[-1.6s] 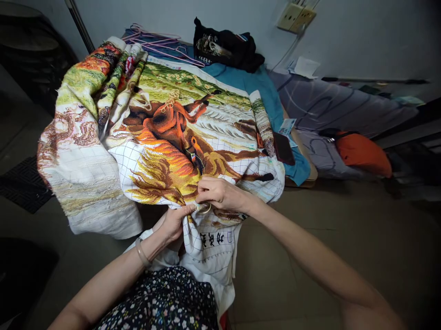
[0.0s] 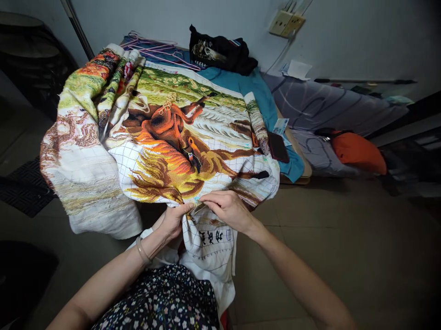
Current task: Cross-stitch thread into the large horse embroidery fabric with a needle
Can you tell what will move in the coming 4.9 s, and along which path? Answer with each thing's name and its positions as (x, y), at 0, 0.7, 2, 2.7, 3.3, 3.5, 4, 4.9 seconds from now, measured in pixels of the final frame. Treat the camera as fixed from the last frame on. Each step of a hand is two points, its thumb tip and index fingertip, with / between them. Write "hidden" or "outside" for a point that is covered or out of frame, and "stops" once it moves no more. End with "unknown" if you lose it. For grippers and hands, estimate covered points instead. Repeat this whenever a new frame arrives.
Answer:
needle with pale yellow thread: (198, 204) (196, 203) (191, 205) (186, 248) (198, 204) (197, 205) (196, 201) (192, 205)
left hand: (196, 204)/(194, 193) (196, 203)/(192, 190) (190, 203)/(189, 205) (194, 203)/(193, 194) (195, 204)/(192, 192) (196, 204)/(192, 194) (196, 203)/(193, 190) (191, 203)/(189, 203)
right hand: (206, 200)/(198, 200) (205, 201)/(204, 204) (195, 206)/(196, 208) (188, 256)/(186, 257) (206, 203)/(200, 204) (205, 203)/(204, 206) (199, 195)/(201, 199) (197, 207)/(197, 207)

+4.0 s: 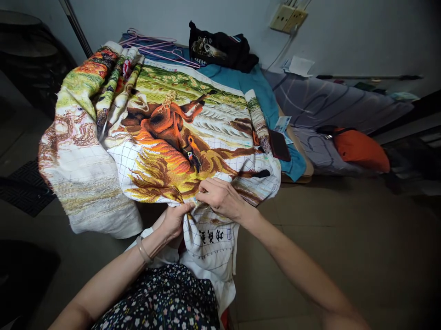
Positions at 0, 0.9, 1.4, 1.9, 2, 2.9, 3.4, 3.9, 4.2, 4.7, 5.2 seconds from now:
needle with pale yellow thread: (196, 201) (192, 204) (190, 273) (199, 203) (199, 203) (197, 200) (196, 201) (193, 205) (196, 224) (204, 210) (202, 205)
left hand: (196, 203)/(192, 189) (190, 202)/(189, 202) (195, 202)/(193, 193) (196, 204)/(194, 192) (196, 204)/(194, 192) (197, 204)/(193, 189) (197, 204)/(194, 190) (191, 204)/(189, 203) (196, 210)/(193, 206) (201, 206)/(197, 195) (202, 206)/(197, 193)
right hand: (198, 195)/(201, 198) (197, 206)/(197, 206) outside/(187, 326) (206, 203)/(199, 203) (205, 204)/(199, 205) (203, 196)/(204, 198) (200, 197)/(203, 201) (198, 206)/(199, 208) (191, 247)/(196, 248) (210, 215)/(204, 214) (209, 204)/(202, 205)

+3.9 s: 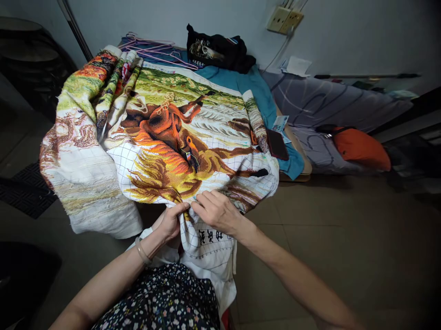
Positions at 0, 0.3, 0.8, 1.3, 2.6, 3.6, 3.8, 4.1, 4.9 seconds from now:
needle with pale yellow thread: (192, 204) (194, 223) (202, 209) (201, 204) (196, 204) (188, 236) (203, 205) (201, 205) (199, 202)
left hand: (189, 203)/(187, 203) (194, 209)/(191, 206) (199, 205)/(195, 195) (200, 204)/(196, 192) (196, 201)/(195, 197) (198, 204)/(195, 194) (198, 205)/(196, 194) stops
right hand: (196, 205)/(197, 208) (189, 245)/(194, 246) (208, 213)/(202, 213) (207, 203)/(201, 204) (205, 206)/(197, 205) (193, 243)/(188, 243) (208, 205)/(201, 204) (208, 205)/(199, 204) (203, 195)/(206, 199)

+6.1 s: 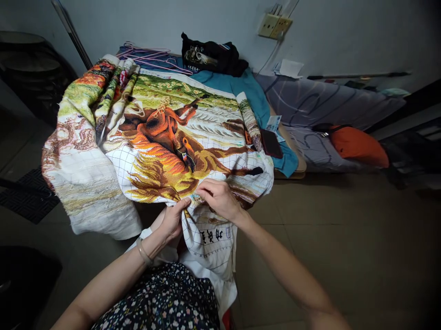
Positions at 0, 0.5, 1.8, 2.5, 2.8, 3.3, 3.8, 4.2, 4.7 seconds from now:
needle with pale yellow thread: (196, 193) (187, 206) (198, 202) (196, 199) (194, 200) (191, 202) (182, 227) (181, 245) (197, 204)
right hand: (197, 190)/(198, 195) (190, 215)/(191, 216) (203, 205)/(199, 206) (199, 193)/(200, 199) (198, 193)/(201, 199) (199, 207)/(193, 202) (181, 246)/(183, 243) (178, 255)/(175, 258) (203, 207)/(197, 204)

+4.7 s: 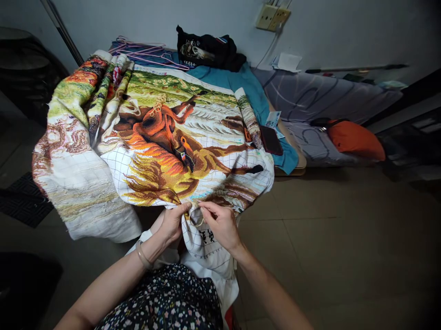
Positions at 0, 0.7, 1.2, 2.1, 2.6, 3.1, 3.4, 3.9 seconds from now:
needle with pale yellow thread: (197, 205) (197, 204) (196, 204) (195, 203) (194, 203) (182, 224) (170, 258) (194, 201)
right hand: (203, 208)/(196, 205) (202, 205)/(195, 205) (203, 202)/(195, 202) (201, 202)/(195, 204) (199, 202)/(193, 202) (168, 255)/(171, 256) (165, 293)/(171, 294) (200, 199)/(193, 200)

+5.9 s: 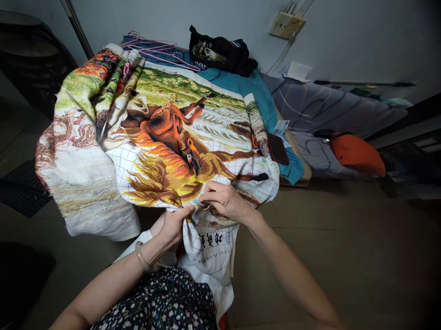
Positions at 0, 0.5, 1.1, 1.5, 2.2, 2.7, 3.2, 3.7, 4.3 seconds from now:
needle with pale yellow thread: (198, 204) (197, 203) (196, 203) (196, 202) (191, 203) (187, 234) (200, 205) (197, 205) (196, 205)
right hand: (206, 197)/(199, 203) (207, 198)/(201, 204) (204, 196)/(200, 204) (202, 195)/(197, 204) (199, 204)/(193, 205) (179, 262)/(182, 260) (206, 205)/(198, 203) stops

